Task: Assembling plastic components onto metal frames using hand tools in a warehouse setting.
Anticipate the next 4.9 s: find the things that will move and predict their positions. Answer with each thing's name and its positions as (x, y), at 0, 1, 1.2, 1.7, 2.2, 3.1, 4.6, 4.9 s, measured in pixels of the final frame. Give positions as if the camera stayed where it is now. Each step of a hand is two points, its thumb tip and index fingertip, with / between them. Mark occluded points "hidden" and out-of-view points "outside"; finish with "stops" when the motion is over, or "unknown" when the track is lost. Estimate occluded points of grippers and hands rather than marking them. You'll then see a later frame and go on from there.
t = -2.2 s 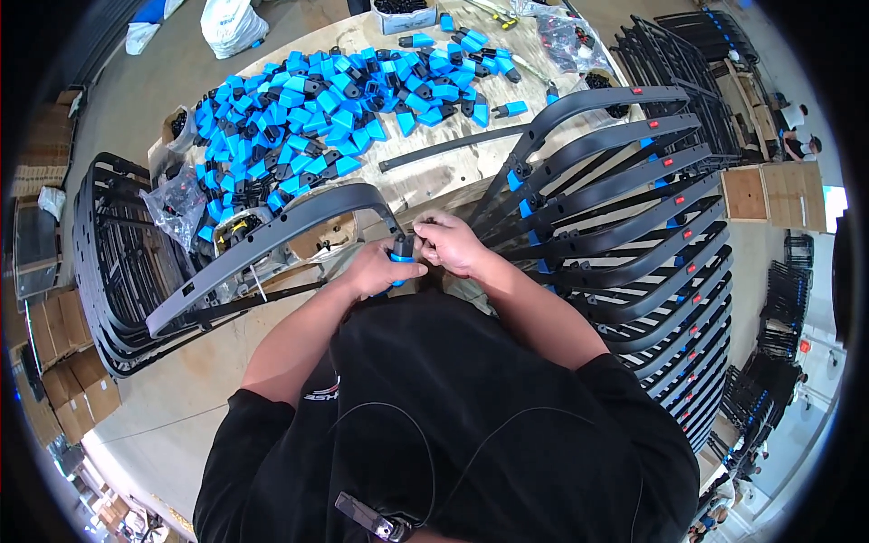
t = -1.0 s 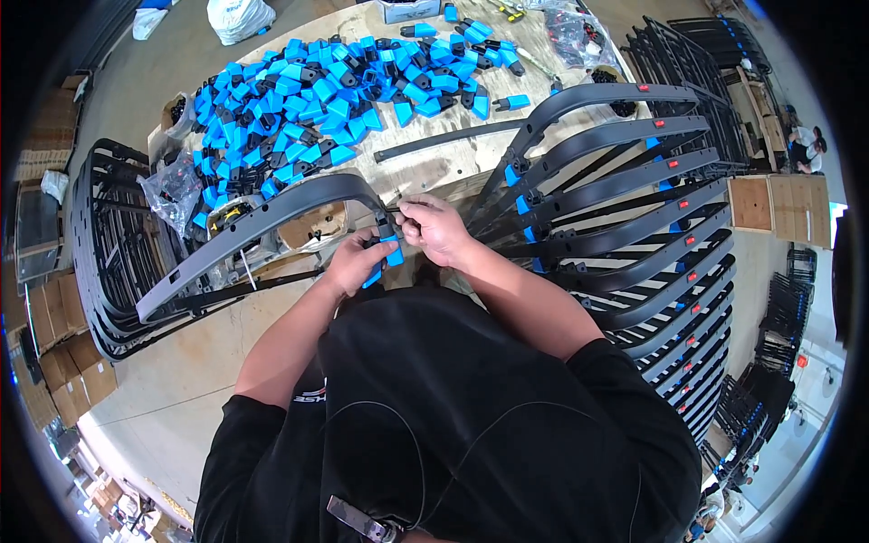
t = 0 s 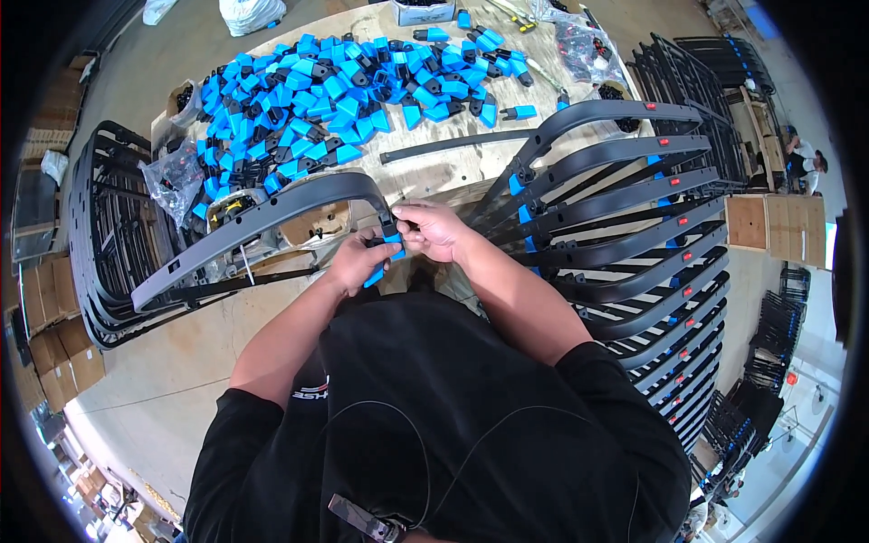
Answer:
blue and black plastic end cap: (394, 243) (387, 223) stops
blue and black plastic end cap: (373, 277) hidden hidden hidden hidden (365, 263) (367, 260) hidden
small black bolts and nuts: hidden (397, 243) (391, 248) (388, 264) hidden hidden hidden hidden
left hand: (398, 248)/(397, 237) (391, 269)/(387, 260) (392, 274)/(387, 263) (369, 262)/(371, 253) (375, 246)/(372, 244) (371, 219)/(376, 228) stops
right hand: (399, 210)/(399, 217) (405, 202)/(375, 237) (389, 209)/(363, 242) (378, 247)/(380, 259) (394, 231)/(399, 238) (392, 225)/(402, 218) stops

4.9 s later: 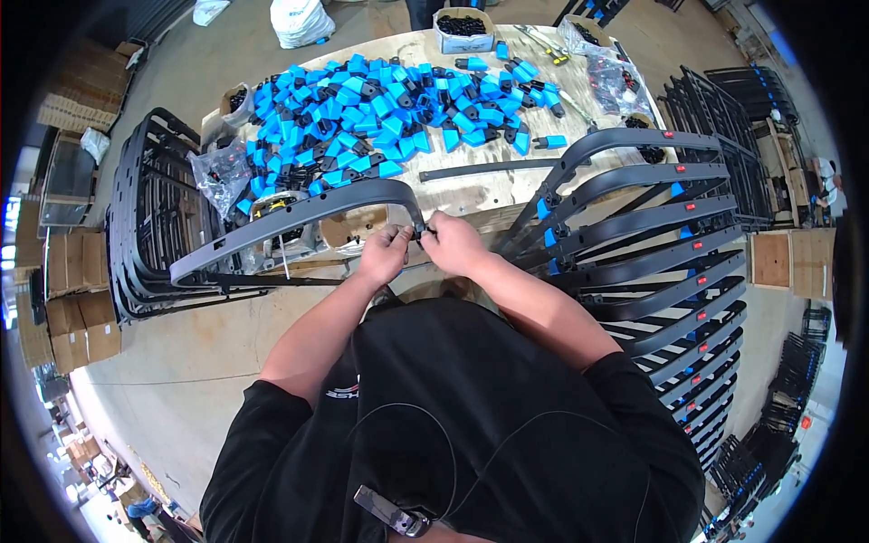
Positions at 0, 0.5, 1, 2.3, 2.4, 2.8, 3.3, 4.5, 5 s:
blue and black plastic end cap: hidden hidden hidden (240, 324) (241, 317) (239, 308) (235, 306) (225, 297) (225, 297)
small black bolts and nuts: hidden (398, 281) (275, 309) hidden hidden hidden hidden (249, 308) (230, 318)
left hand: (409, 231)/(410, 242) (387, 288)/(374, 277) (279, 308)/(271, 295) (216, 285)/(222, 294) (222, 288)/(229, 294) (228, 288)/(232, 292) (232, 283)/(236, 285) (236, 314)/(235, 299) (234, 321)/(232, 313)
right hand: (426, 236)/(435, 234) (394, 269)/(384, 276) (278, 294)/(275, 303) (247, 324)/(247, 319) (249, 317)/(250, 310) (247, 307)/(250, 300) (243, 306)/(245, 299) (246, 285)/(247, 294) (239, 296)/(239, 301)

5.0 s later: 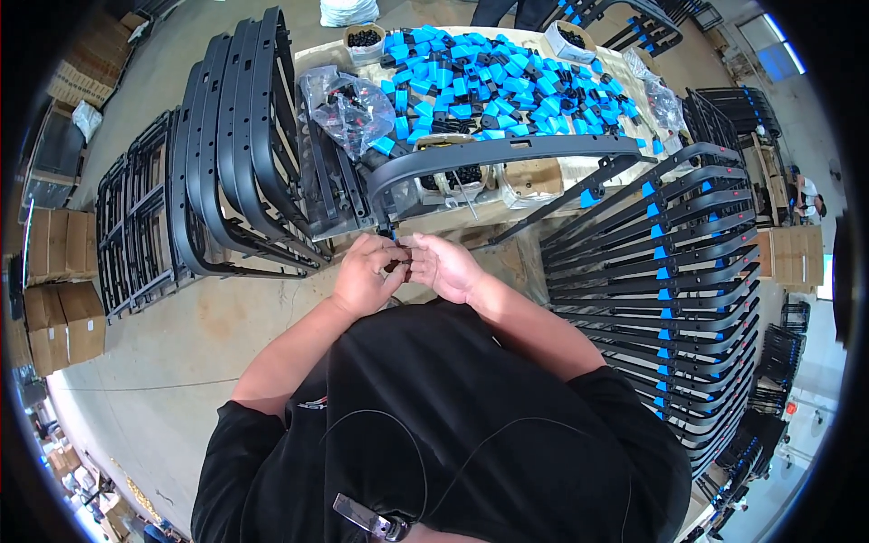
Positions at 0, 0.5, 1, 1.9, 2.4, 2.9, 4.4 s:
left hand: (402, 268)/(406, 256) (379, 241)/(375, 236) (380, 237)/(372, 247) stops
right hand: (417, 236)/(398, 246) (402, 242)/(400, 242) (393, 227)/(395, 235) (395, 236)/(392, 227) (391, 220)/(397, 237) (390, 220)/(394, 235) (394, 219)/(392, 230)

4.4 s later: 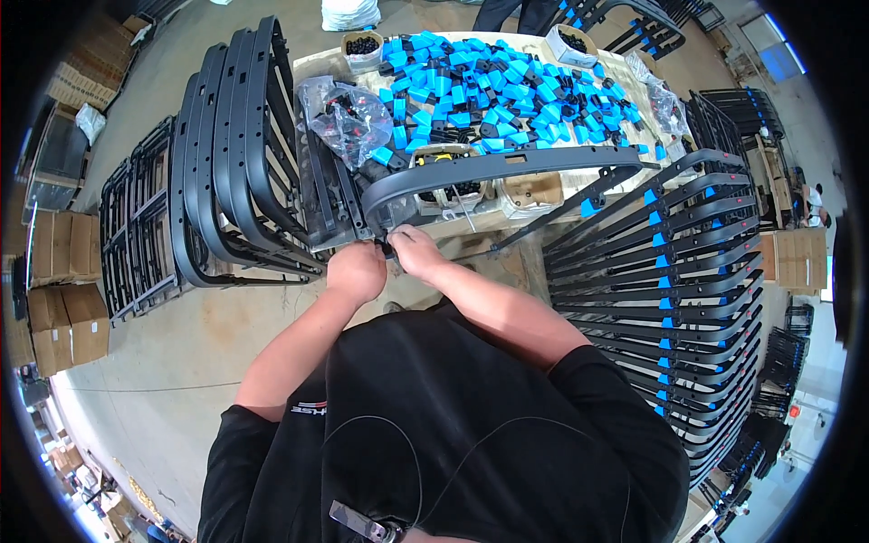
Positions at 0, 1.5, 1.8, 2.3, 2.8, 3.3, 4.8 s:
yellow T-handle hex key: hidden (416, 250) (385, 264) (330, 259) (336, 261) (347, 244) (350, 255)
silver ratchet wrench: hidden (436, 270) (439, 269) (462, 268) (518, 269) (498, 291) (403, 284)
left hand: (378, 250)/(371, 260) (402, 277)/(404, 257) (381, 276)/(378, 255) (342, 249)/(336, 246) (342, 245)/(341, 251) (351, 245)/(350, 240) (364, 238)/(360, 246)
right hand: (390, 231)/(390, 241) (438, 285)/(443, 271) (444, 285)/(441, 275) (469, 286)/(469, 273) (521, 284)/(518, 271) (500, 308)/(500, 297) (385, 269)/(387, 274)

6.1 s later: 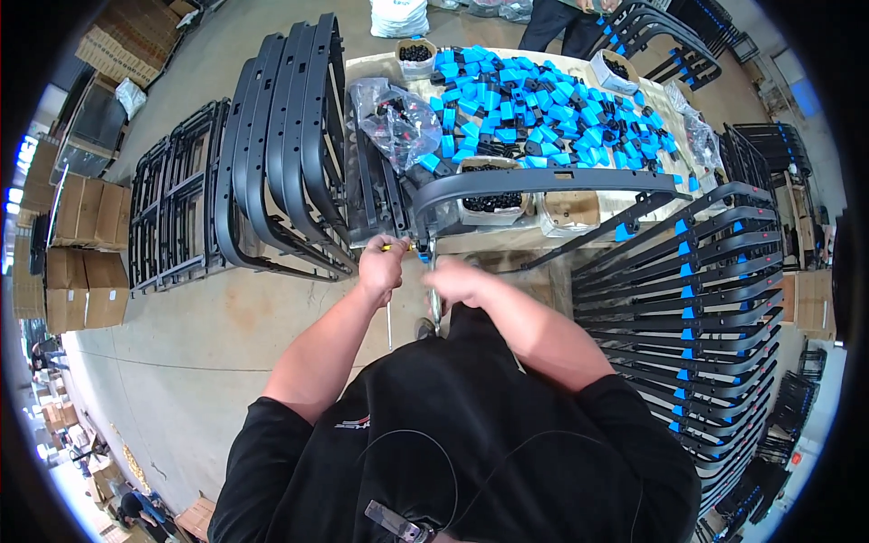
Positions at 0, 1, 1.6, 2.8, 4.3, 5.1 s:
yellow T-handle hex key: (387, 252) (388, 255) (387, 254) (391, 256) (636, 254) (623, 224)
silver ratchet wrench: (434, 292) (436, 290) (437, 284) (441, 279) (569, 263) (614, 256)
left hand: (407, 238)/(401, 246) (406, 239)/(401, 245) (401, 240)/(396, 246) (412, 268)/(401, 267) (583, 252)/(578, 250) (625, 240)/(621, 236)
right hand: (427, 274)/(432, 274) (431, 279)/(440, 279) (425, 288)/(437, 278) (429, 284)/(430, 280) (633, 248)/(631, 248) (636, 220)/(623, 222)

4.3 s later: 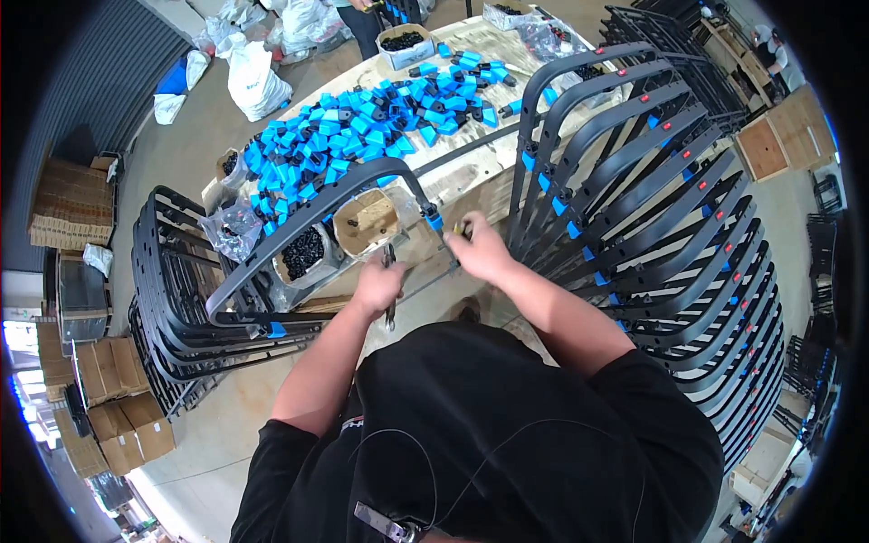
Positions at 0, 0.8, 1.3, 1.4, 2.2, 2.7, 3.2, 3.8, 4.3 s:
yellow T-handle hex key: (464, 231) (449, 203) (456, 206) (454, 204) (468, 197) stops
silver ratchet wrench: (390, 281) (424, 253) (440, 260) (429, 241) (442, 243) (442, 254) (430, 227) (445, 252) (437, 240)
left hand: (399, 264)/(399, 262) (427, 231)/(433, 225) (444, 252)/(435, 251) (429, 226)/(434, 229) (442, 226)/(451, 233) (442, 253)/(433, 249) (447, 219)/(449, 227) (453, 253)/(437, 253) (440, 224)/(447, 234)
right hand: (451, 230)/(461, 227) (461, 191)/(453, 200) (454, 191)/(454, 205) (458, 187)/(456, 200) (449, 199)/(463, 200) (449, 201)/(457, 201) (447, 197)/(467, 197) stops

